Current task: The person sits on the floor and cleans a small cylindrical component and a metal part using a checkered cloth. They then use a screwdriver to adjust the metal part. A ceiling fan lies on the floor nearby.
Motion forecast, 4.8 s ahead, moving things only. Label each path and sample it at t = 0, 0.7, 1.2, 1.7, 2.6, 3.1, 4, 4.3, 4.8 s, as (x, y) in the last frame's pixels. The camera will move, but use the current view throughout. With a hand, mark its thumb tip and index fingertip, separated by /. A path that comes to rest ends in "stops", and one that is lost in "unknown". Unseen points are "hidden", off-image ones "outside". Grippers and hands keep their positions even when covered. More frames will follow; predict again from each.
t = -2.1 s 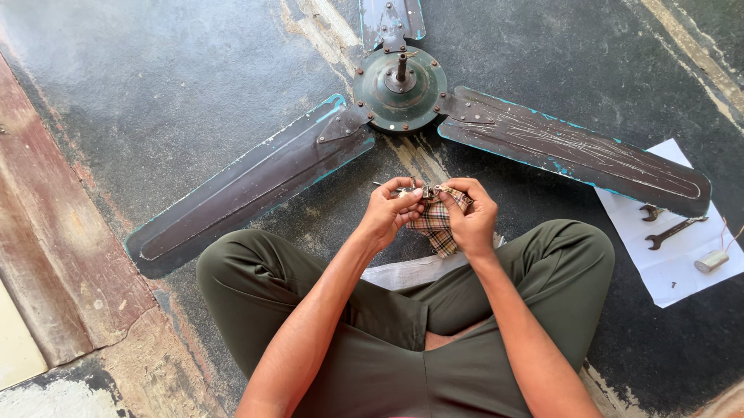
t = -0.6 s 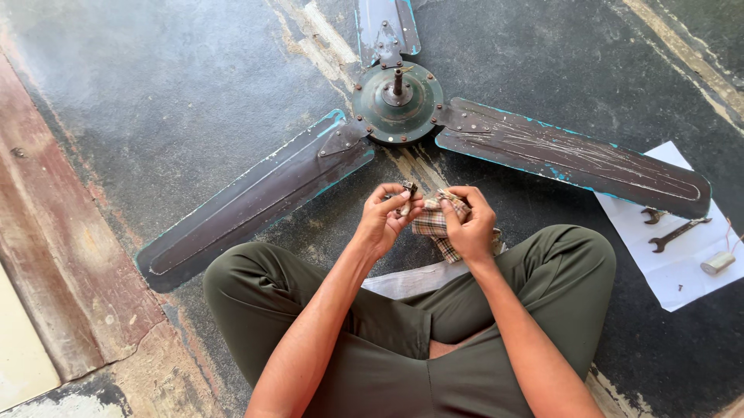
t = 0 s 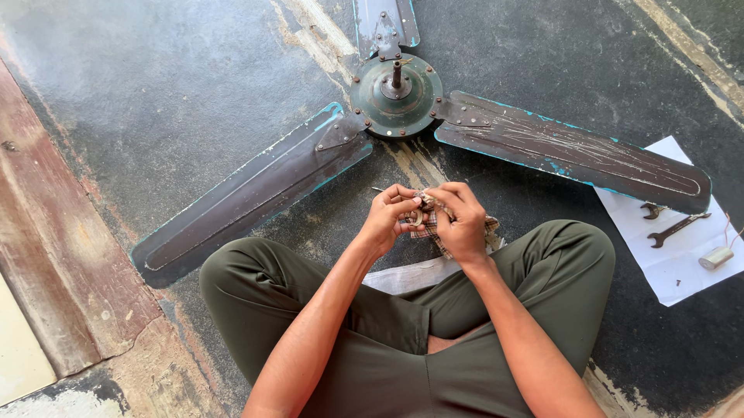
checkered cloth: (435, 223) (438, 220) (439, 218) (430, 223) (427, 226) stops
small metal ring clamp part: (421, 209) (411, 199) (421, 194) (418, 190) (411, 186) (412, 186) (408, 195) stops
left hand: (416, 198)/(414, 196) (406, 191)/(412, 183) (412, 195)/(418, 174) (411, 194)/(415, 174) (408, 193)/(405, 168) (411, 195)/(407, 172) (409, 193)/(398, 183) (410, 192)/(397, 187) (406, 189)/(404, 184)
right hand: (436, 203)/(430, 189) (447, 197)/(444, 183) (447, 199)/(445, 184) (442, 210)/(429, 194) (437, 210)/(427, 194) (434, 208)/(424, 195) (436, 202)/(437, 192) (430, 209)/(430, 198) (438, 200)/(439, 193)

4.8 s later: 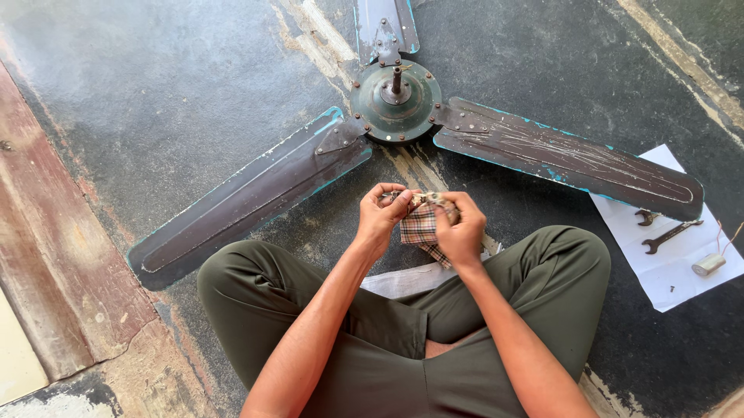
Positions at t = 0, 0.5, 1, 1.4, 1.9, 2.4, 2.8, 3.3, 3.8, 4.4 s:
left hand: (406, 192)/(403, 187) (408, 192)/(408, 188) (401, 188)/(398, 184) (397, 188)/(399, 185) (412, 197)/(408, 197) (404, 186)/(397, 195) (405, 187)/(392, 199) (412, 189)/(413, 182) (415, 192)/(414, 187) (418, 194)/(413, 190)

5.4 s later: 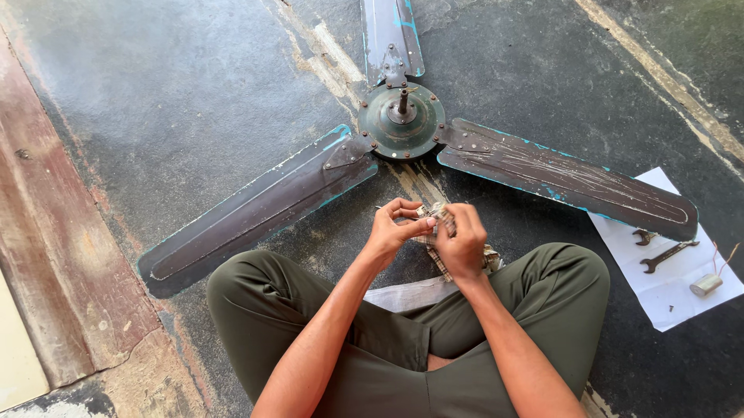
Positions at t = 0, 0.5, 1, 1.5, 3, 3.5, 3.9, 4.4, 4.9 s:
right hand: (440, 217)/(446, 206) (439, 220)/(439, 209) (439, 217)/(438, 206) (437, 220)/(437, 208) (441, 214)/(441, 206) (461, 206)/(461, 198) (447, 209)/(444, 203) (452, 212)/(445, 209) (452, 213)/(447, 213)

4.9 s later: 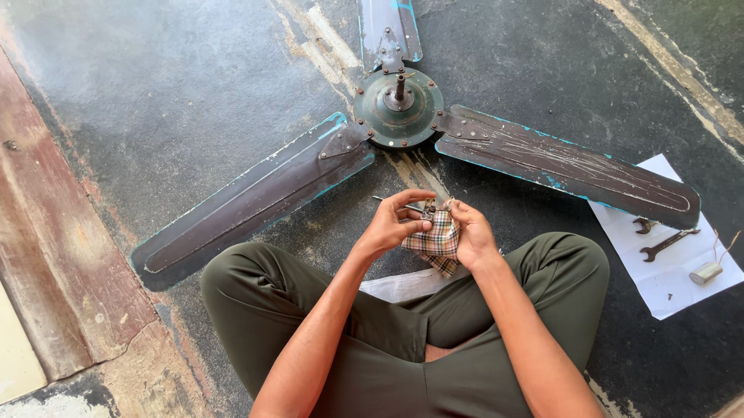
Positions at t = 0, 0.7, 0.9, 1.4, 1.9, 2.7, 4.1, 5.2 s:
small metal ring clamp part: (428, 209) (415, 196) (410, 195) (408, 196) (411, 202) stops
left hand: (429, 228)/(433, 197) (420, 216)/(413, 179) (422, 214)/(409, 179) (421, 214)/(406, 181) (420, 214)/(417, 186) stops
right hand: (453, 204)/(448, 203) (437, 209)/(433, 200) (436, 209)/(430, 199) (436, 212)/(430, 200) (436, 209)/(433, 201) (430, 212)/(428, 205) (433, 210)/(430, 201) (430, 215)/(428, 207)

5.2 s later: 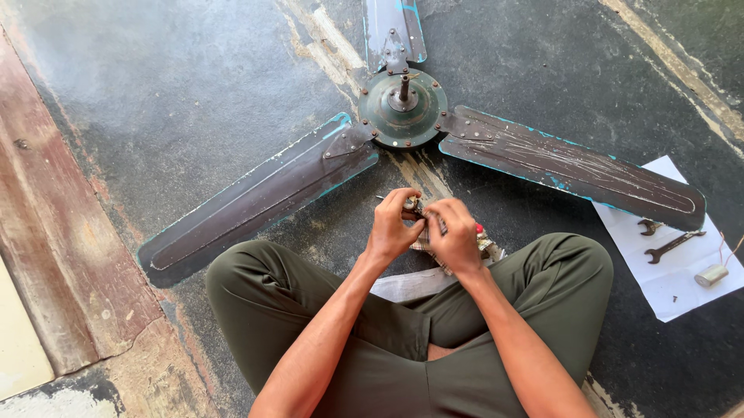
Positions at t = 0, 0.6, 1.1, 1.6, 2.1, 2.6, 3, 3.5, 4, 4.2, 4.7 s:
checkered cloth: (428, 238) (443, 233) (442, 227) (441, 231) (447, 230) (449, 223) (449, 226) (441, 233) stops
small metal ring clamp part: (413, 206) (418, 195) (420, 198) (421, 208) (421, 203) (418, 195) (422, 198) (430, 208) (427, 209) (425, 207) (423, 202)
left hand: (423, 218)/(418, 192) (418, 203)/(415, 175) (423, 208)/(420, 191) (428, 215)/(430, 196) (424, 210)/(428, 193) (417, 201)/(410, 185) (414, 203)/(416, 182) (423, 209)/(426, 195) (420, 209)/(422, 194) (419, 208)/(422, 193) (415, 202)/(415, 186)
right hand: (432, 215)/(430, 208) (459, 201)/(459, 195) (452, 203)/(456, 189) (443, 208)/(448, 196) (467, 196)/(474, 193) (467, 198)/(474, 187) (470, 194)/(470, 186) (445, 206)/(439, 200) (445, 208)/(439, 204) (445, 208)/(439, 204) (456, 201)/(450, 200)

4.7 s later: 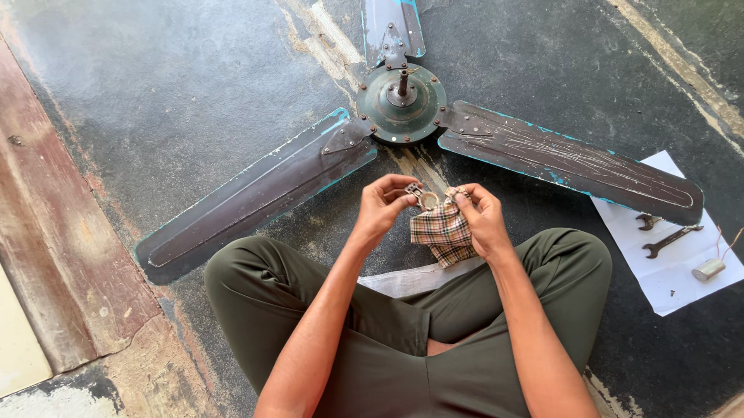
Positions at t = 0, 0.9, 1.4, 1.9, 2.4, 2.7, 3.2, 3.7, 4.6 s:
checkered cloth: (443, 230) (442, 236) (441, 235) (440, 235) (449, 230) (445, 227) (441, 228) (429, 225) (428, 220)
small metal ring clamp part: (423, 197) (429, 209) (428, 210) (432, 211) (418, 190) (419, 184) (420, 185) (417, 200) (417, 199)
left hand: (414, 198)/(415, 182) (422, 208)/(424, 193) (422, 209)/(424, 196) (422, 209)/(424, 194) (410, 194)/(408, 179) (408, 192)/(407, 179) (411, 193)/(408, 185) (418, 203)/(416, 194) (416, 204)/(415, 193)
right hand: (456, 197)/(450, 195) (444, 208)/(438, 205) (444, 207)/(439, 204) (442, 207)/(437, 204) (465, 196)/(464, 186) (457, 200)/(458, 187) (452, 199)/(458, 190) (432, 210)/(432, 189) (433, 207)/(429, 191)

